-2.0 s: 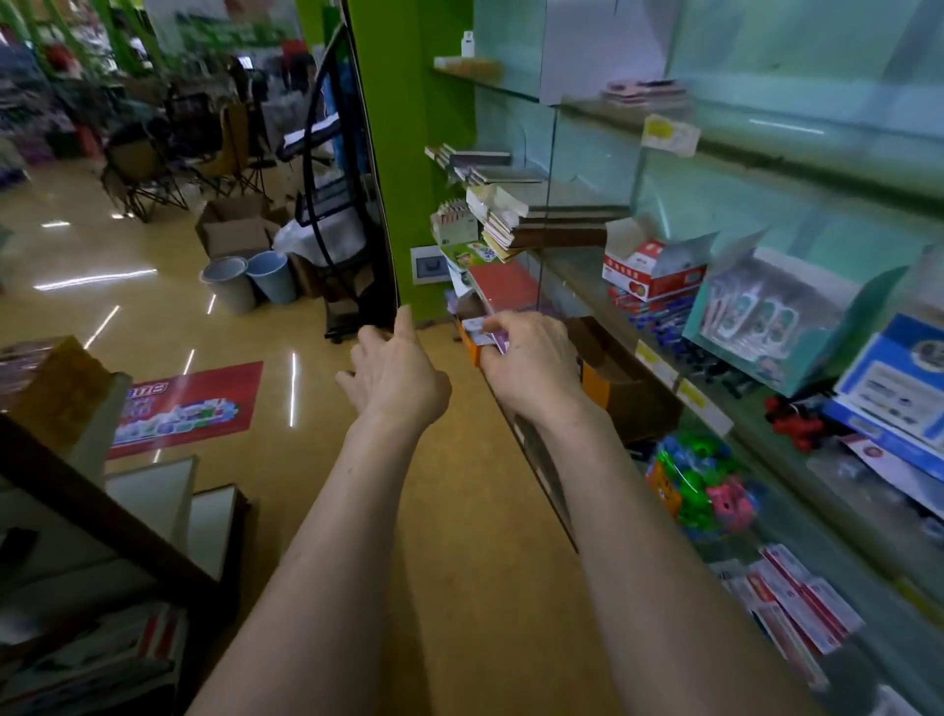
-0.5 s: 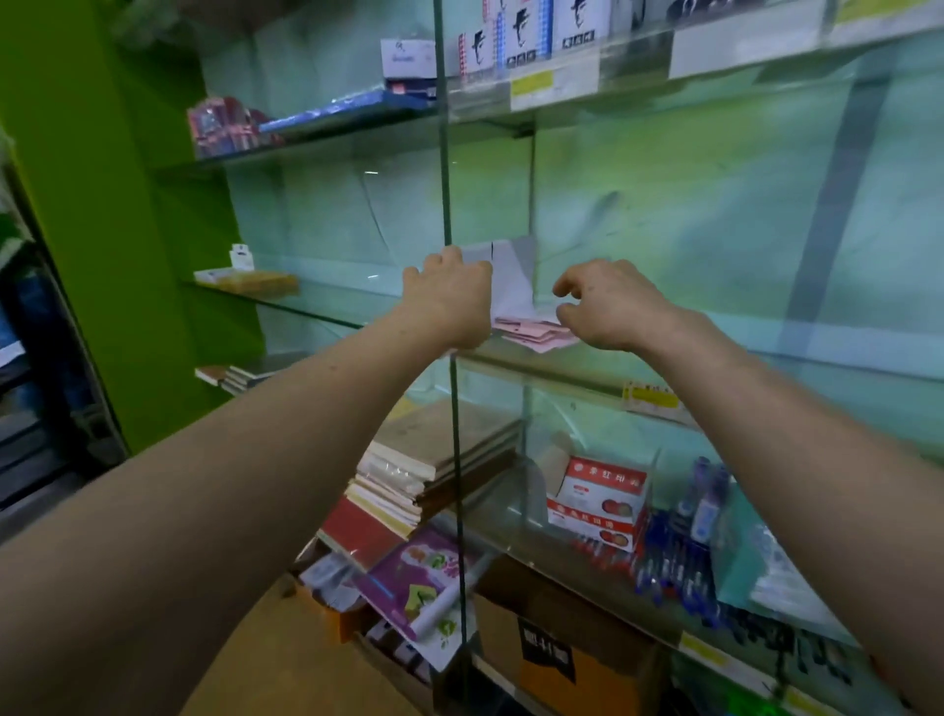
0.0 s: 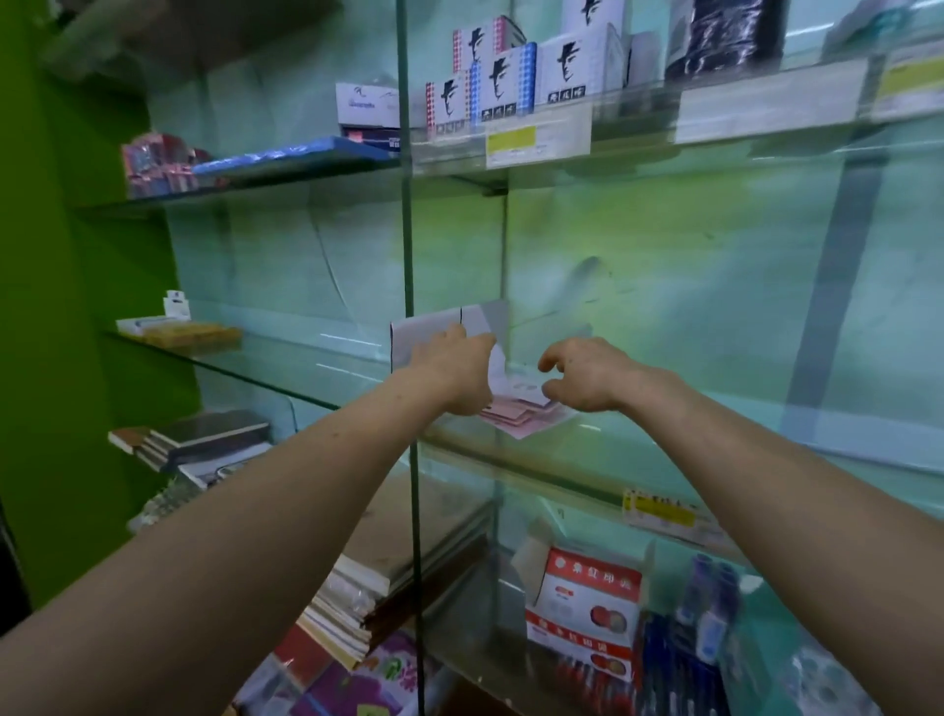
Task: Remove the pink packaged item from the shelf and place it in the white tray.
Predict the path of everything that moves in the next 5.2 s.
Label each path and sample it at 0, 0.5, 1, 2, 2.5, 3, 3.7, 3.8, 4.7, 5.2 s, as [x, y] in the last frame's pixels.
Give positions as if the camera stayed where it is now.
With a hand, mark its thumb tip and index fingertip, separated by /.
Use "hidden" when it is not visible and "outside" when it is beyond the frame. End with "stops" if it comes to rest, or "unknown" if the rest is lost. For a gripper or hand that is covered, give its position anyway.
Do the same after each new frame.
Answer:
pink packaged memo pad: [522, 393] [522, 393] [526, 378] [519, 314] [525, 297] [584, 325] [800, 356] [884, 362] hidden hidden
pink packaged memo pad: hidden hidden hidden [501, 391] [531, 375] [619, 381] [883, 441] outside hidden hidden
left hand: [484, 388]/[487, 331] [496, 355]/[506, 317] [514, 366]/[515, 341] [506, 321]/[500, 330] [507, 304]/[501, 320] [564, 335]/[553, 352] [786, 367]/[760, 396] [863, 380]/[822, 408] unknown
right hand: [548, 383]/[539, 360] [518, 415]/[525, 388] [549, 357]/[544, 369] [524, 411]/[519, 390] [567, 377]/[557, 369] [643, 373]/[642, 377] [941, 454]/[940, 464] outside unknown

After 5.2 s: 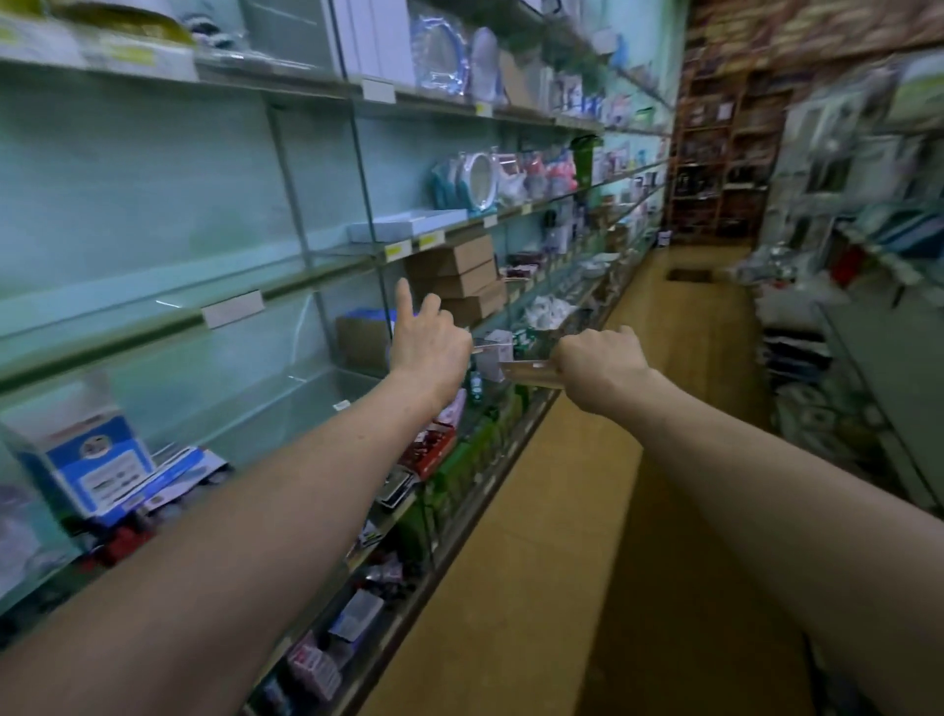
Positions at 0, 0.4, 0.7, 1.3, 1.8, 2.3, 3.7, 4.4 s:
pink packaged memo pad: [484, 348] [535, 314] [546, 288] [557, 264] [554, 231] [534, 221] [418, 178] [399, 185]
pink packaged memo pad: [531, 372] [569, 329] [576, 301] [584, 268] [585, 228] [553, 219] [464, 171] [455, 172]
left hand: [446, 346]/[450, 347] [503, 312]/[504, 317] [521, 286]/[519, 290] [538, 265]/[536, 270] [538, 233]/[534, 237] [517, 225]/[514, 227] [405, 183]/[411, 184] [386, 188]/[388, 189]
right hand: [577, 362]/[567, 368] [603, 324]/[591, 330] [609, 297]/[599, 301] [608, 267]/[598, 269] [601, 228]/[586, 225] [562, 222]/[551, 222] [437, 180]/[437, 184] [429, 185]/[423, 186]

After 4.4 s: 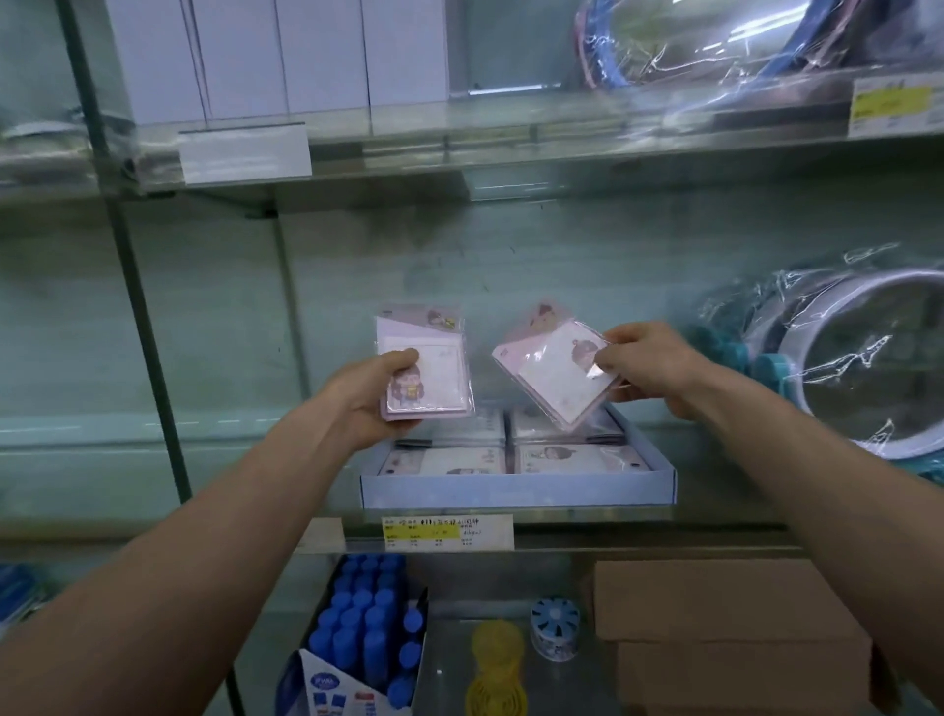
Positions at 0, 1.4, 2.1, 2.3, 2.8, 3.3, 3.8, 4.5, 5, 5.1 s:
pink packaged memo pad: [425, 365] [419, 371] [514, 374] [513, 382] [532, 418] [540, 427] [540, 427] [540, 427] hidden hidden
pink packaged memo pad: [558, 366] [425, 455] [455, 453] [455, 453] [455, 453] [455, 453] [455, 453] hidden hidden hidden
left hand: [423, 360]/[422, 365] [410, 387]/[417, 382] [485, 382]/[489, 376] [496, 376]/[499, 382] [465, 423]/[489, 428] [482, 428]/[484, 420] [485, 434]/[486, 434] [290, 459]/[263, 432] outside outside
right hand: [597, 360]/[586, 357] [470, 434]/[462, 435] [589, 375]/[569, 331] [546, 394]/[525, 383] [544, 430]/[558, 435] [506, 450]/[512, 404] [504, 464]/[510, 436] [387, 442]/[365, 440] outside outside

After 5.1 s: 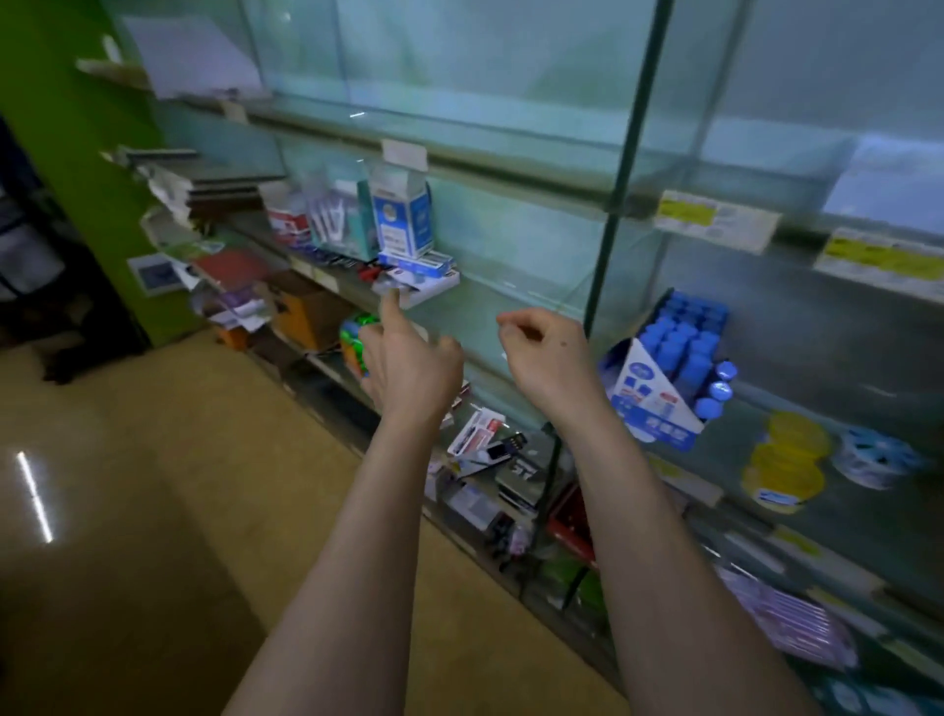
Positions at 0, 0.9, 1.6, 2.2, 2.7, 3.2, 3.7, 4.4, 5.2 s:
pink packaged memo pad: hidden [239, 89] [239, 89] [239, 89] [239, 89] [239, 89] [239, 89] [249, 88] [253, 64]
left hand: [442, 331]/[386, 284] [83, 321]/[17, 283] [82, 227]/[33, 196] [145, 186]/[110, 161] [153, 149]/[135, 125] [168, 100]/[155, 68] [214, 78]/[207, 53] [227, 72]/[226, 87] [211, 48]/[223, 58]
right hand: [505, 320]/[491, 315] [121, 292]/[123, 285] [102, 205]/[100, 202] [161, 169]/[166, 157] [160, 143]/[168, 135] [161, 93]/[170, 86] [221, 78]/[231, 73] [252, 83]/[252, 84] [247, 56]/[265, 52]

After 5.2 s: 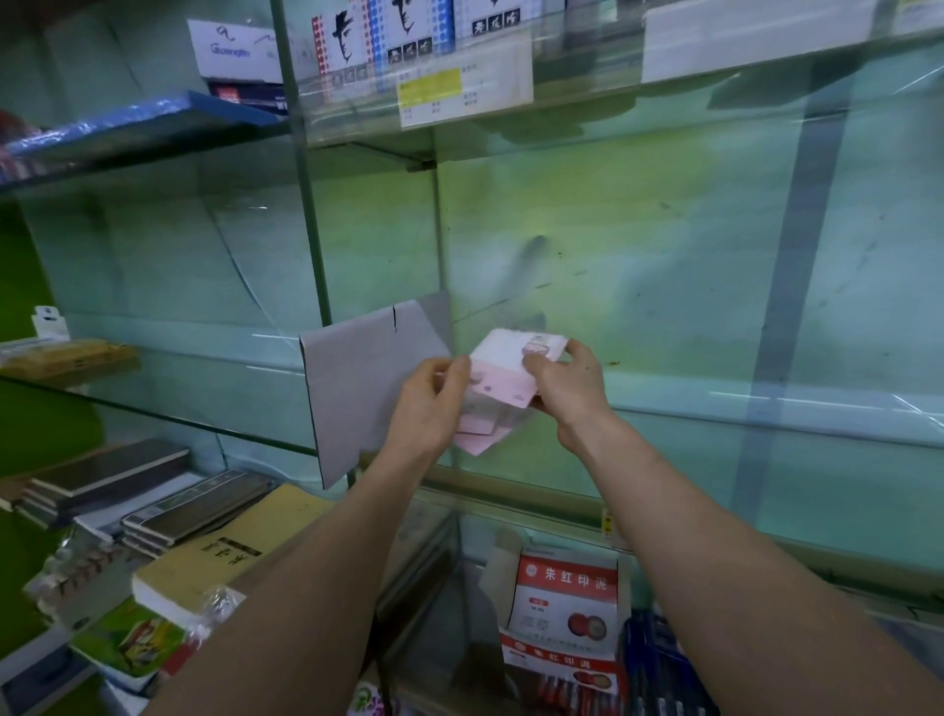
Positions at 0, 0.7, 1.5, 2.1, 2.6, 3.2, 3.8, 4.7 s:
pink packaged memo pad: [513, 365] [530, 374] [558, 400] [814, 523] hidden hidden hidden hidden
pink packaged memo pad: [478, 418] [491, 421] [470, 381] [688, 447] hidden hidden hidden hidden
left hand: [463, 357]/[459, 365] [478, 389]/[471, 416] [451, 366]/[434, 417] [645, 402]/[619, 482] unknown
right hand: [527, 359]/[544, 343] [537, 369]/[560, 361] [571, 375]/[567, 386] [852, 481]/[834, 499] unknown

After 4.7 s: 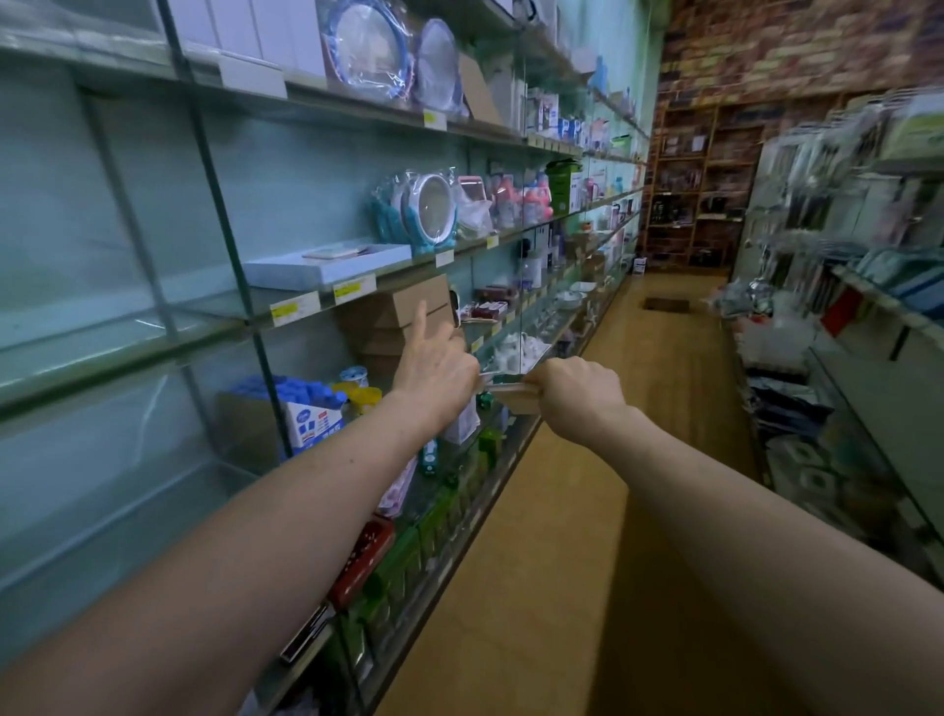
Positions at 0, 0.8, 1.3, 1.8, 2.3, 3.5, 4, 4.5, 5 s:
pink packaged memo pad: [512, 393] [517, 303] [484, 236] [411, 202] [374, 214] [371, 233] [374, 250] stops
pink packaged memo pad: [496, 378] [509, 292] [480, 223] [382, 188] [324, 206] [310, 214] [319, 215] [346, 222] [344, 251]
left hand: [472, 369]/[462, 374] [494, 296]/[480, 301] [461, 223]/[448, 227] [358, 179]/[351, 198] [295, 199]/[300, 207] [277, 209]/[283, 210] [288, 211]/[293, 212] [319, 222]/[316, 222] [343, 256]/[329, 258]
right hand: [549, 386]/[528, 388] [540, 302]/[521, 303] [501, 239]/[483, 240] [427, 201]/[408, 201] [380, 210]/[370, 213] [368, 225]/[364, 233] [362, 249]/[356, 254] [346, 220]/[332, 217] [341, 250]/[327, 249]

